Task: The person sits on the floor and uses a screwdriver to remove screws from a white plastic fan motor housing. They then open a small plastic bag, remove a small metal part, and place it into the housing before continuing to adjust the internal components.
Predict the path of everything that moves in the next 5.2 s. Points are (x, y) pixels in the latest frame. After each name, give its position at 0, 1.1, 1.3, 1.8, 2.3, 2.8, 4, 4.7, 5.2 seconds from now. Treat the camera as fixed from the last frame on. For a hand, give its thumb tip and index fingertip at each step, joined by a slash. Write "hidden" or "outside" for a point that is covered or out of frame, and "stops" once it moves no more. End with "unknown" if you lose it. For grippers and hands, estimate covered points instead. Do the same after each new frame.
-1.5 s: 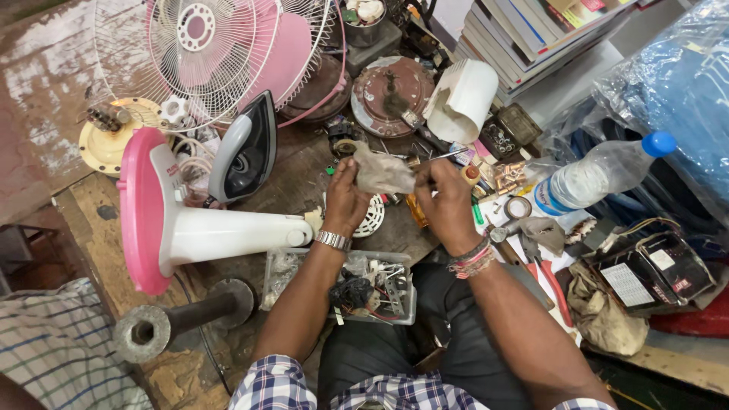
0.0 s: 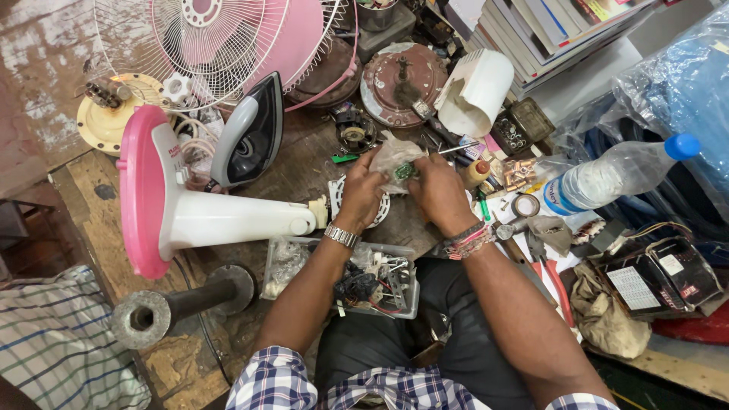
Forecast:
left hand: (384, 175)/(384, 147) (394, 183)/(391, 151) (392, 182)/(388, 150) (391, 180)/(384, 149) (392, 181)/(387, 150) (390, 182)/(388, 149) (389, 169)/(395, 153) (392, 180)/(391, 151) (388, 170)/(394, 158)
right hand: (408, 185)/(414, 170) (413, 179)/(415, 164) (414, 182)/(418, 165) (418, 179)/(421, 173) (417, 182)/(421, 174) (421, 179)/(422, 172) (417, 170)/(423, 171) (420, 178)/(424, 167) (419, 179)/(423, 171)

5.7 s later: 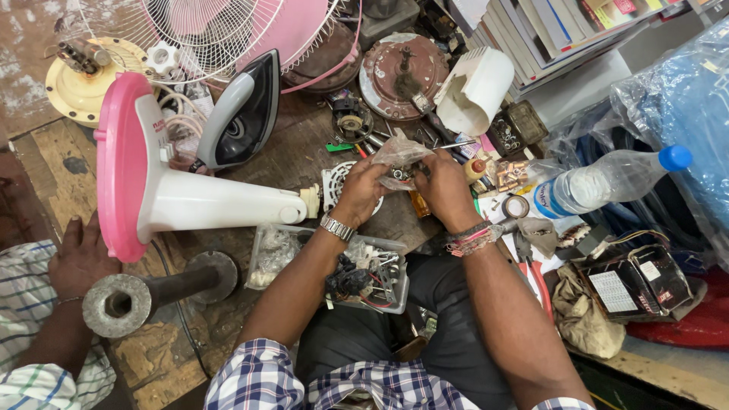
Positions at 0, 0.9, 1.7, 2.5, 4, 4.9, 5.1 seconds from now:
dusty plastic bag of small metal parts: (400, 161) (400, 160) (400, 161) (399, 160) (403, 161) (413, 170) (424, 166)
left hand: (386, 164)/(395, 154) (384, 162)/(394, 157) (382, 162)/(393, 157) (384, 164)/(393, 156) (395, 165)/(383, 135) (405, 179)/(413, 162) (405, 197)/(412, 152)
right hand: (418, 174)/(422, 165) (420, 176)/(419, 168) (411, 173)/(421, 169) (413, 172)/(419, 167) (409, 177)/(421, 142) (440, 158)/(432, 141) (452, 139)/(448, 132)

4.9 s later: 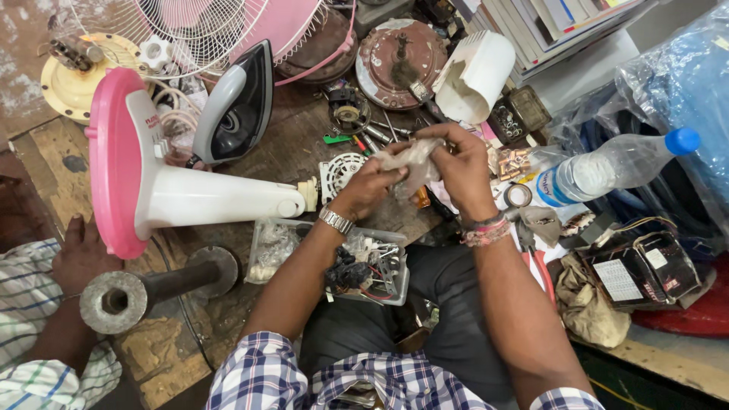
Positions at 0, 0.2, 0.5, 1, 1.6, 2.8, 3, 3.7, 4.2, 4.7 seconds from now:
dusty plastic bag of small metal parts: (411, 161) (423, 156) (410, 130) (395, 156) (415, 181) (332, 241) (337, 241) hidden hidden hidden
plastic bag of cream-white parts: (271, 251) (271, 251) (271, 251) (271, 251) (271, 251) (271, 243) (273, 247) (336, 257) (340, 253) (342, 248)
left hand: (403, 170)/(412, 152) (403, 188)/(410, 142) (393, 160)/(404, 144) (391, 158)/(393, 143) (385, 165)/(386, 136) (280, 261)/(266, 246) (262, 253)/(255, 249) (281, 244)/(271, 230) (243, 254)/(242, 240) (278, 252)/(265, 236)
right hand: (439, 147)/(430, 131) (450, 128)/(446, 120) (441, 143)/(449, 113) (407, 173)/(392, 136) (407, 202)/(422, 168) (340, 299)/(320, 278) (348, 299)/(322, 278) (349, 280)/(333, 258) (372, 276)/(346, 255) (369, 275)/(345, 254)

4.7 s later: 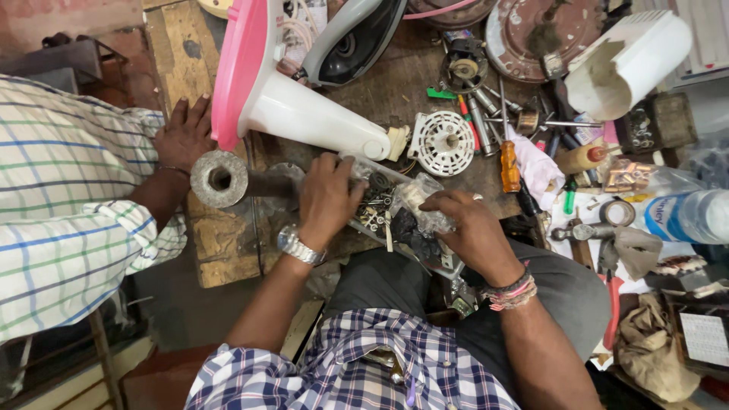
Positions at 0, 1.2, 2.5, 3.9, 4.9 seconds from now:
plastic bag of cream-white parts: (419, 202) (421, 223) stops
small clear plastic bag of pins: (360, 172) (488, 138) (471, 127) (488, 131) (486, 119)
left hand: (357, 185)/(350, 165) (487, 148)/(484, 115) (463, 118)/(467, 110) (465, 116)/(470, 109) (460, 111)/(464, 110)
right hand: (439, 236)/(424, 207) (493, 138)/(496, 122) (486, 137)/(492, 122) (518, 123)/(512, 121) (527, 129)/(534, 122)

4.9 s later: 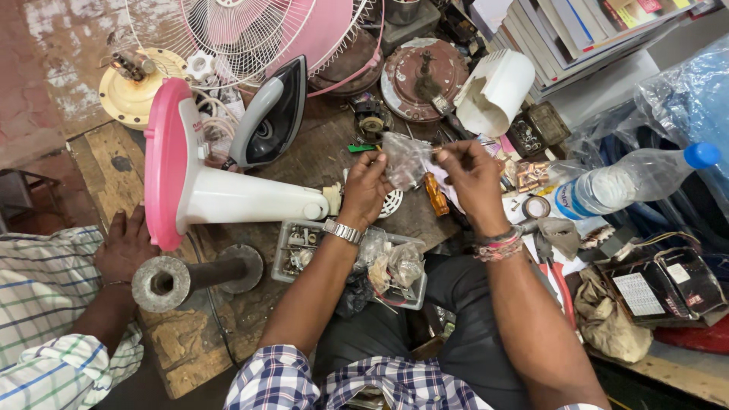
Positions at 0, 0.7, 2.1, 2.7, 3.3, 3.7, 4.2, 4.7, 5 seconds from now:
small clear plastic bag of pins: (406, 158) (427, 158) (420, 153) (425, 150) (420, 153) (406, 152) (410, 151) stops
left hand: (382, 156)/(386, 155) (399, 170)/(395, 161) (393, 169)/(389, 151) (394, 168)/(391, 149) (398, 174)/(393, 152) (392, 169)/(391, 156) (393, 169)/(392, 157) stops
right hand: (439, 159)/(444, 152) (431, 163)/(422, 161) (423, 163)/(415, 155) (421, 158)/(417, 155) (418, 166)/(413, 154) (417, 164)/(433, 160) (423, 168)/(419, 160) (415, 178)/(415, 170) (415, 175)/(415, 167)

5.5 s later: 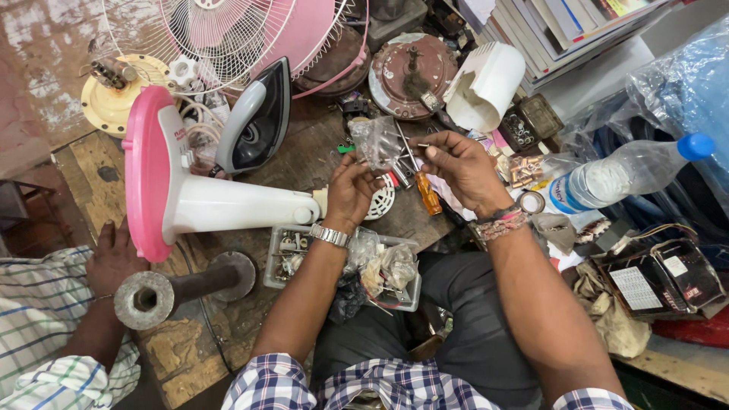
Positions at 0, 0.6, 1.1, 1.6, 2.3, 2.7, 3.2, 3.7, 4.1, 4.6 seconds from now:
small green-handled screwdriver: (490, 205) (490, 205) (490, 205) (490, 205) (490, 205) (490, 205) (490, 205) (497, 199) (510, 177) (509, 174)
right hand: (431, 151)/(422, 143) (434, 150)/(425, 149) (433, 153)/(425, 150) (428, 158)/(419, 150) (418, 191)/(416, 182) (394, 214)/(398, 216) (486, 195)/(487, 187) (497, 211)/(511, 208) (513, 193)/(516, 191) (520, 193)/(518, 189)

